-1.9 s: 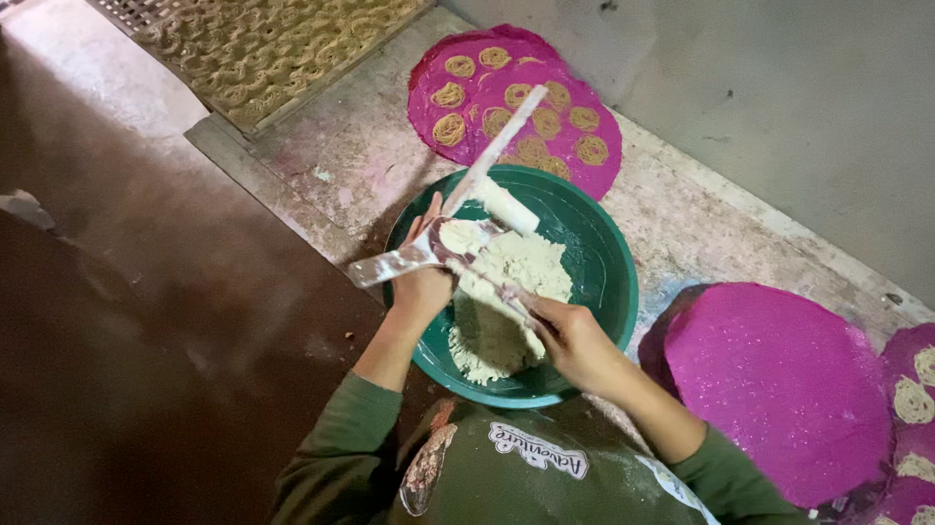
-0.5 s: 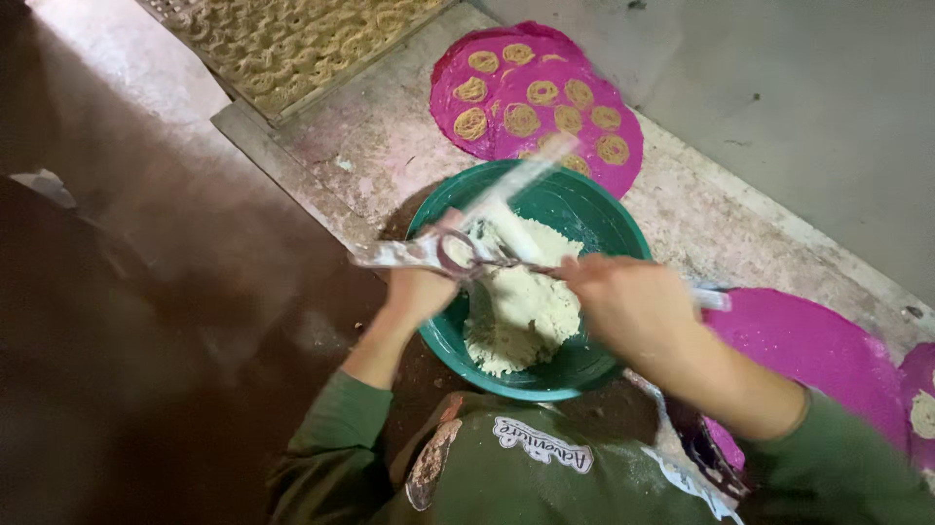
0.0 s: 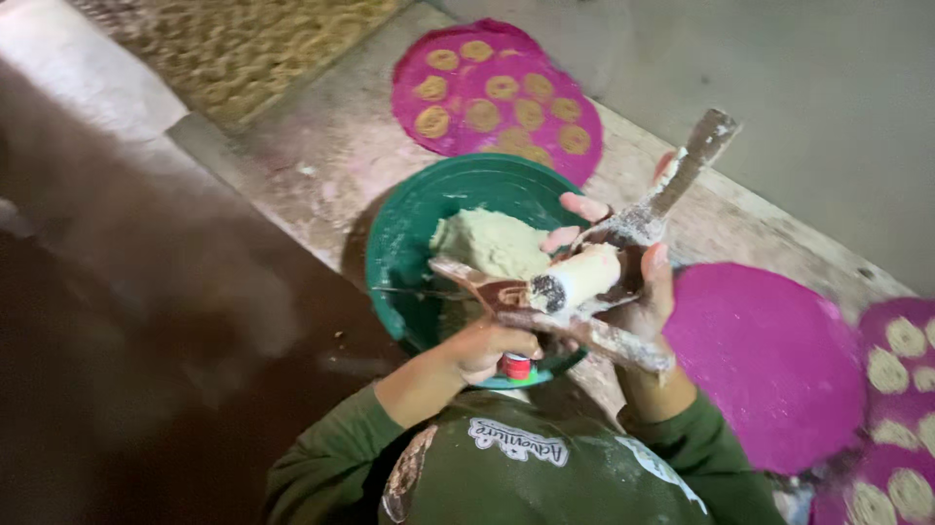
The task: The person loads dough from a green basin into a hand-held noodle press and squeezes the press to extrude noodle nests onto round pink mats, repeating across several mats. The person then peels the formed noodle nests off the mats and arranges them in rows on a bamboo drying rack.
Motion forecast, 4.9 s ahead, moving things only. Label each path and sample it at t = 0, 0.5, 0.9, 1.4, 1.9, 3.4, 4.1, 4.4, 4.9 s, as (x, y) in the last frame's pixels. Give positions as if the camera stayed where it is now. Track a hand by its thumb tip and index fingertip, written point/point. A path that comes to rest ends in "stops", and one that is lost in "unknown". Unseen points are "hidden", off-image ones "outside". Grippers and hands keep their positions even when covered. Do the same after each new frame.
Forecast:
wooden hand-held noodle press: (562, 284) (672, 416) (836, 429) (862, 458) (804, 407) (844, 434) (906, 507) outside outside
pale noodle nest: hidden hidden hidden hidden hidden (727, 397) (731, 406) (745, 412) hidden
left hand: (533, 349)/(558, 320) (694, 444)/(699, 427) (823, 443)/(804, 423) (816, 343)/(847, 328) (745, 290)/(764, 294) (777, 310)/(772, 333) (725, 414)/(746, 402) (739, 420)/(766, 408) (607, 305)/(620, 272)
right hand: (671, 255)/(625, 186) (715, 460)/(727, 426) outside/(830, 472) outside (860, 462)/(810, 498) (923, 502)/(831, 494) outside/(837, 510) outside outside/(899, 509)

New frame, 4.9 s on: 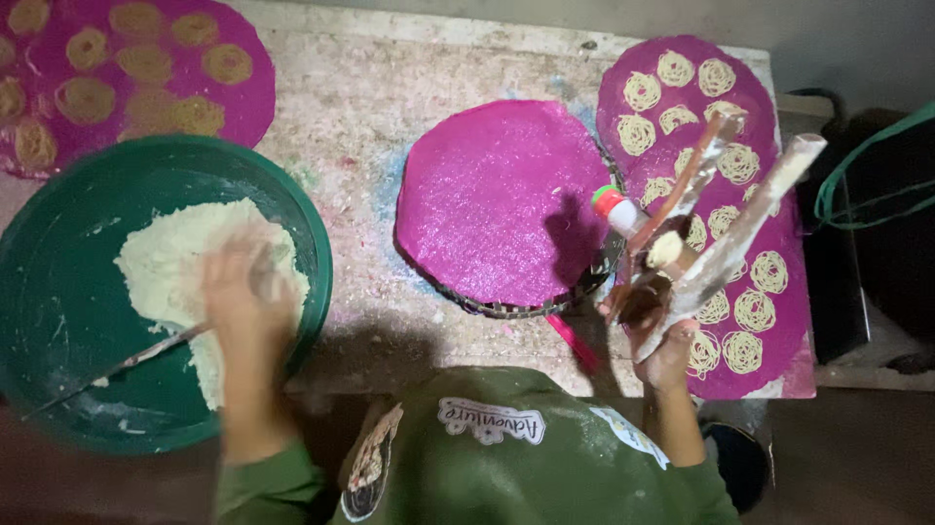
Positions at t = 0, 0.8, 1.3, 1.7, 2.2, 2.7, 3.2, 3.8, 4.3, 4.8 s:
wooden hand-held noodle press: (679, 258) (750, 329) (771, 327) (738, 281) (721, 327) (747, 326) (562, 277) (520, 236) (518, 224) (514, 211)
left hand: (285, 269)/(268, 230) (556, 211)/(560, 205) (526, 200)/(526, 197) (205, 257)/(190, 234) (569, 288)/(565, 248) (589, 266)/(586, 257) (447, 168)/(528, 149) (416, 160)/(436, 174) (410, 150)/(436, 166) (458, 206)/(479, 212)
right hand: (695, 328)/(641, 277) (737, 400)/(704, 339) (756, 397)/(714, 331) (738, 348)/(697, 285) (720, 408)/(678, 335) (737, 399)/(701, 334) (610, 286)/(579, 324) (566, 245)/(580, 283) (563, 237)/(579, 268) (556, 237)/(556, 242)

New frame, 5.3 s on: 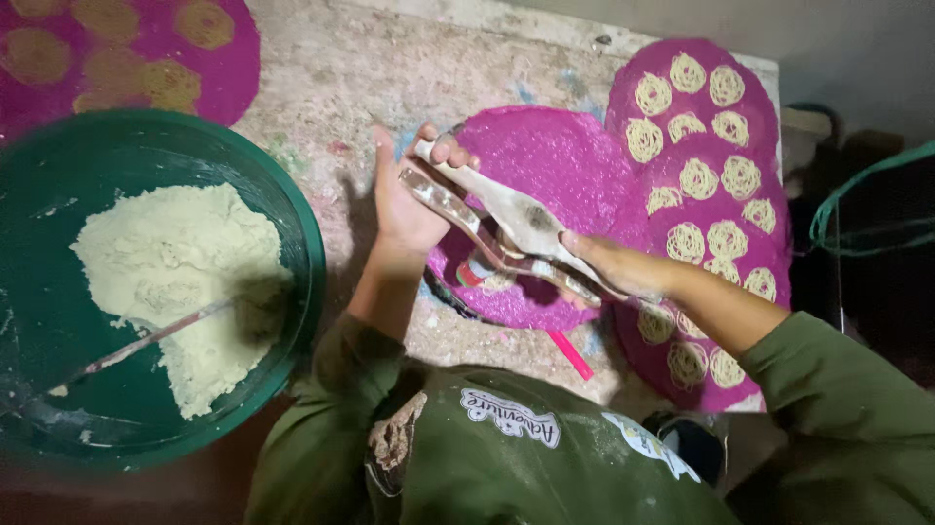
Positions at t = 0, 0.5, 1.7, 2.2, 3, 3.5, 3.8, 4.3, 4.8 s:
wooden hand-held noodle press: (514, 229) (487, 184) (516, 143) (515, 129) (522, 115) (527, 94) (570, 82) (623, 147) outside
left hand: (372, 133)/(428, 137) (350, 108)/(388, 136) (428, 205)/(433, 178) (402, 28)/(425, 61) (413, 39)/(432, 60) (462, 79)/(489, 110) (466, 102)/(477, 99) (484, 186)/(510, 113) outside
right hand: (570, 237)/(563, 283) (533, 196)/(546, 221) (558, 174)/(556, 187) (557, 144)/(560, 154) (561, 134)/(570, 146) (562, 120)/(576, 114) (604, 126)/(596, 141) (644, 252)/(623, 225) outside

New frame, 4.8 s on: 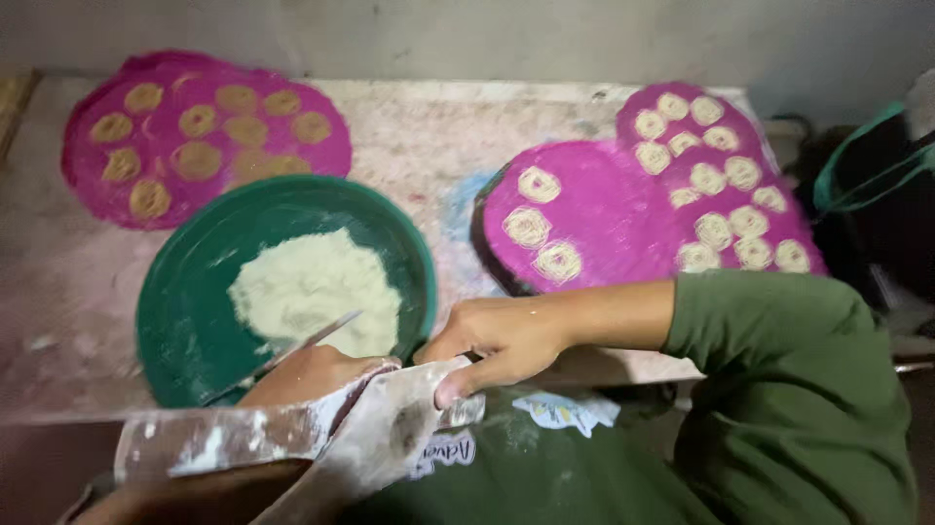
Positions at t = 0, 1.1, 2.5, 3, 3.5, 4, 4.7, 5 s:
wooden hand-held noodle press: (373, 430) (164, 304) (150, 320) (141, 315) (273, 321) (245, 313) (242, 296) (172, 310)
long thin dough knife: (285, 354) (285, 354) (281, 327) (352, 369) (320, 290) (259, 294) (243, 299) (234, 266)
left hand: (420, 476)/(457, 421) (198, 319)/(192, 306) (192, 335)/(181, 324) (180, 324)/(171, 320) (287, 347)/(247, 283) (266, 319)/(222, 275) (262, 318)/(224, 275) (205, 311)/(159, 283)
right hand: (443, 410)/(425, 399) (331, 312)/(306, 307) (318, 335)/(311, 320) (374, 372)/(378, 371) (338, 285)/(344, 287) (319, 279)/(301, 270) (275, 310)/(250, 295) (301, 282)/(285, 262)

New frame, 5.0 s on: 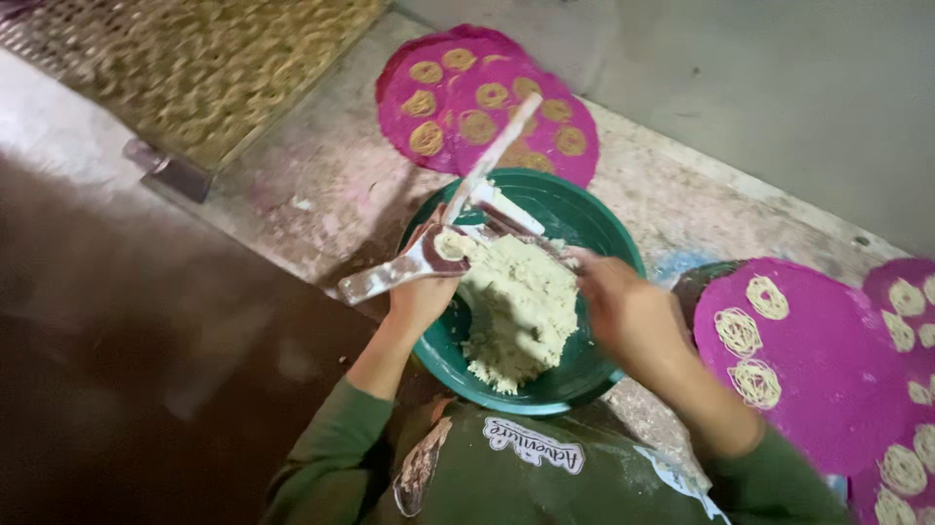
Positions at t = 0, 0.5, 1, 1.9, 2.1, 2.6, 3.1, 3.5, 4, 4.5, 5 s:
wooden hand-held noodle press: (450, 244) (475, 239) (498, 269) (458, 227) (467, 228) (580, 248) (787, 446) (894, 440) (918, 471) (901, 443) (834, 424)
long thin dough knife: (533, 241) (536, 258) (534, 282) (524, 261) (513, 268) (507, 295) (502, 319) stops
round pink mat: (796, 365) (796, 365) (796, 365) (796, 365) (796, 365) (796, 365) (796, 365) (796, 365) (735, 356) (718, 344) (795, 358)
left hand: (469, 257)/(455, 219) (491, 262)/(482, 202) (499, 288)/(496, 222) (471, 244)/(460, 193) (477, 246)/(471, 200) (536, 306)/(543, 297) (756, 432)/(743, 415) (887, 459)/(870, 453) (737, 264)/(746, 261) (663, 328)/(661, 311) (809, 310)/(819, 296)
right hand: (582, 284)/(579, 261) (555, 286)/(549, 259) (555, 297)/(557, 302) (559, 291)/(560, 277) (526, 287)/(522, 266) (688, 301)/(688, 225) (908, 510)/(923, 488) outside/(932, 422) outside/(862, 483) (904, 524)/(858, 459) outside/(807, 477)

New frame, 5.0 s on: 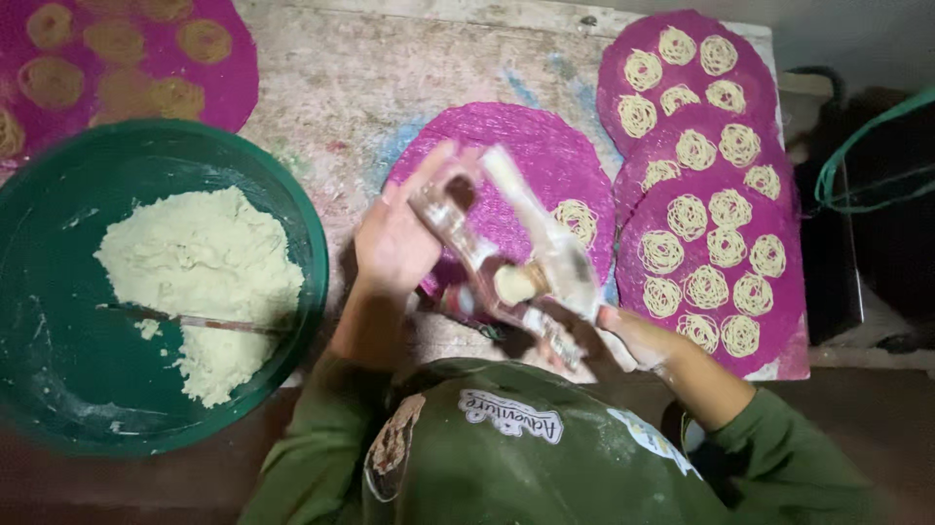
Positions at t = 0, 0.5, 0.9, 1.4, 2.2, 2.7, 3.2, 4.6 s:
wooden hand-held noodle press: (529, 274) (500, 206) (478, 203) (477, 195) (521, 164) (553, 186) (544, 171) (513, 174)
left hand: (417, 184)/(455, 148) (376, 144)/(388, 118) (354, 145)/(372, 139) (351, 132)/(372, 128) (407, 223)/(401, 187) (439, 90)/(475, 105) (432, 84)/(465, 101) (380, 88)/(434, 76)
right hand: (602, 308)/(533, 330) (571, 214)/(554, 242) (534, 217)/(544, 265) (531, 211)/(545, 253) (564, 193)/(549, 227) (611, 203)/(608, 248) (588, 198)/(599, 239) (571, 177)/(560, 228)

